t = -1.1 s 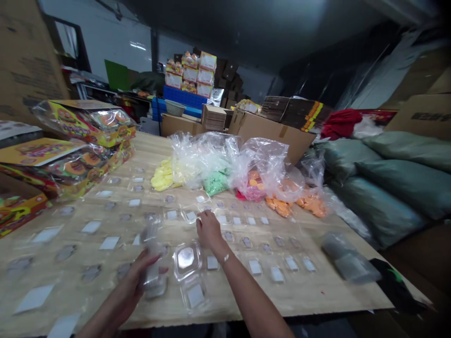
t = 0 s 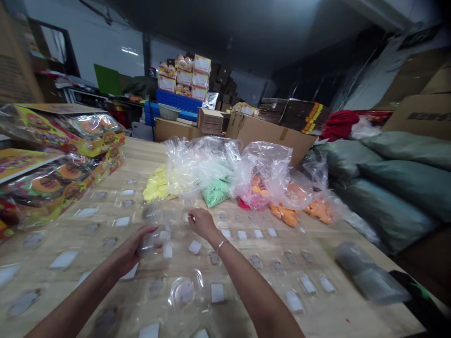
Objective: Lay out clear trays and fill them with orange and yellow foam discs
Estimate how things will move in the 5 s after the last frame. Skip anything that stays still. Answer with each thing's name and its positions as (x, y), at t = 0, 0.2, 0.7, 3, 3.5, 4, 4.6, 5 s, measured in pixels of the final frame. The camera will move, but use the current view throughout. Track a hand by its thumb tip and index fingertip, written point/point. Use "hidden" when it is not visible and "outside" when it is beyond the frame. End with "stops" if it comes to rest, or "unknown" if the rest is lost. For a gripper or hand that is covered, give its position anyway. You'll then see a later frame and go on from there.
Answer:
stack of clear trays: (155, 232) (160, 232) (155, 230) (287, 281) (310, 312) (312, 309) (314, 290) (260, 258)
clear hinged tray: (192, 233) (191, 231) (180, 237) hidden hidden hidden hidden hidden
clear hinged tray: hidden hidden hidden hidden (367, 280) (319, 269) (337, 272) (337, 272)
left hand: (161, 230)/(159, 231) (165, 230)/(162, 232) (160, 228)/(159, 228) (300, 292)/(280, 274) (331, 317)/(309, 292) (335, 321)/(299, 286) (332, 289)/(293, 269) (274, 264)/(256, 256)
right hand: (190, 220)/(188, 220) (196, 234)/(195, 232) (171, 241)/(174, 230) (308, 316)/(295, 314) (387, 320)/(377, 320) (325, 272)/(321, 259) (333, 314)/(320, 304) (289, 222)/(286, 216)

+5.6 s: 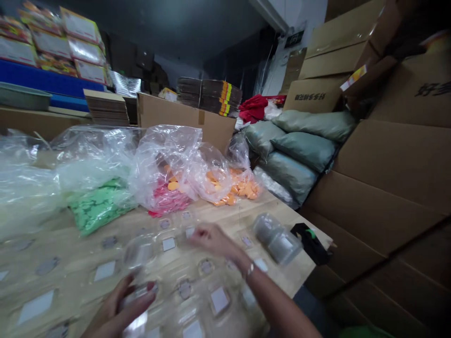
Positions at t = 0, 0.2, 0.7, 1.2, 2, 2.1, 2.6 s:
stack of clear trays: (156, 290) (166, 283) (133, 332) outside outside outside (145, 333)
clear hinged tray: hidden hidden (170, 286) (206, 227) (211, 224) stops
right hand: (196, 237)/(199, 241) outside (188, 299)/(181, 309) (212, 228)/(211, 227) (237, 244)/(231, 245) (245, 227)/(240, 228) (198, 264)/(201, 264)

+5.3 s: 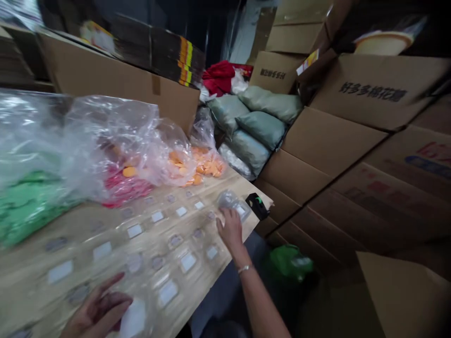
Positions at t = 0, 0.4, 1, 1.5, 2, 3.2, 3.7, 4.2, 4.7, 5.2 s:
stack of clear trays: hidden (201, 198) (209, 189) (209, 183) (206, 191) hidden hidden hidden hidden hidden
clear hinged tray: hidden hidden hidden hidden hidden hidden (234, 182) (218, 182) stops
clear hinged tray: hidden hidden hidden hidden hidden hidden hidden hidden (243, 199) (231, 186)
right hand: (217, 222)/(218, 213) (236, 215)/(239, 201) (231, 182)/(230, 183) (226, 176)/(225, 179) (215, 185)/(211, 187) (239, 204)/(239, 203) (243, 186)/(242, 189) (234, 209)/(237, 206) (246, 189)/(247, 193) (233, 182)/(232, 184)

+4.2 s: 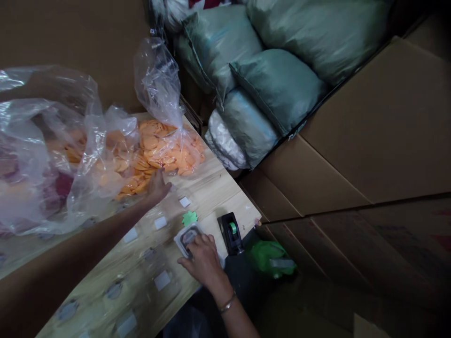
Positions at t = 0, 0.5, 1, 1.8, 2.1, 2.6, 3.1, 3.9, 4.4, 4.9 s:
thick stack of clear trays: (192, 246) (192, 246) (192, 246) (192, 246) (192, 246) (192, 246) (192, 246) (200, 252) (196, 256) (196, 256)
clear hinged tray: (178, 193) (177, 199) (178, 199) (178, 199) (178, 199) (187, 198) (194, 198) (176, 202) stops
clear hinged tray: hidden (203, 237) (199, 197) (211, 213) (205, 212) (209, 209) (215, 200) (195, 196) stops
short stack of clear trays: hidden hidden hidden hidden hidden hidden hidden hidden (179, 265) (159, 291)
left hand: (171, 184)/(169, 173) (177, 210)/(177, 210) (183, 233)/(184, 235) (189, 237)/(195, 224) (205, 221)/(204, 211) (192, 212)/(191, 210) (195, 199)/(194, 193) (185, 235)/(188, 232) (161, 247)/(159, 247) (141, 270)/(139, 267)
right hand: (177, 264)/(186, 254) (200, 237)/(201, 242) (196, 201)/(198, 200) (222, 199)/(220, 204) (215, 203)/(214, 207) (224, 193)/(222, 193) (222, 192)/(220, 187) (219, 181)/(220, 181) (226, 189)/(227, 190) (223, 224)/(228, 212)

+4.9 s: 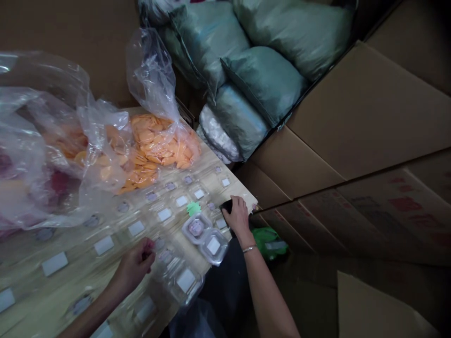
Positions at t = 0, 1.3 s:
thick stack of clear trays: (206, 238) (211, 253)
short stack of clear trays: (176, 270) (182, 261)
black tape dispenser: (230, 212) (244, 209)
left hand: (156, 254)/(153, 252) (176, 234)/(176, 234)
right hand: (226, 209)/(230, 198) (217, 250)/(217, 237)

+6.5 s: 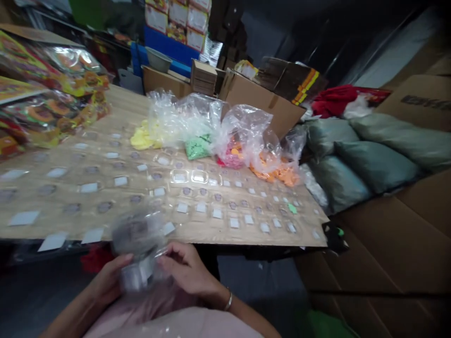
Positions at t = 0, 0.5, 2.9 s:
thick stack of clear trays: (140, 249) (156, 246) (218, 233)
left hand: (135, 255)/(144, 262) (164, 252)/(159, 234) (224, 240)/(208, 226)
right hand: (155, 263)/(160, 269) (156, 270)/(165, 271) (218, 264)/(219, 260)

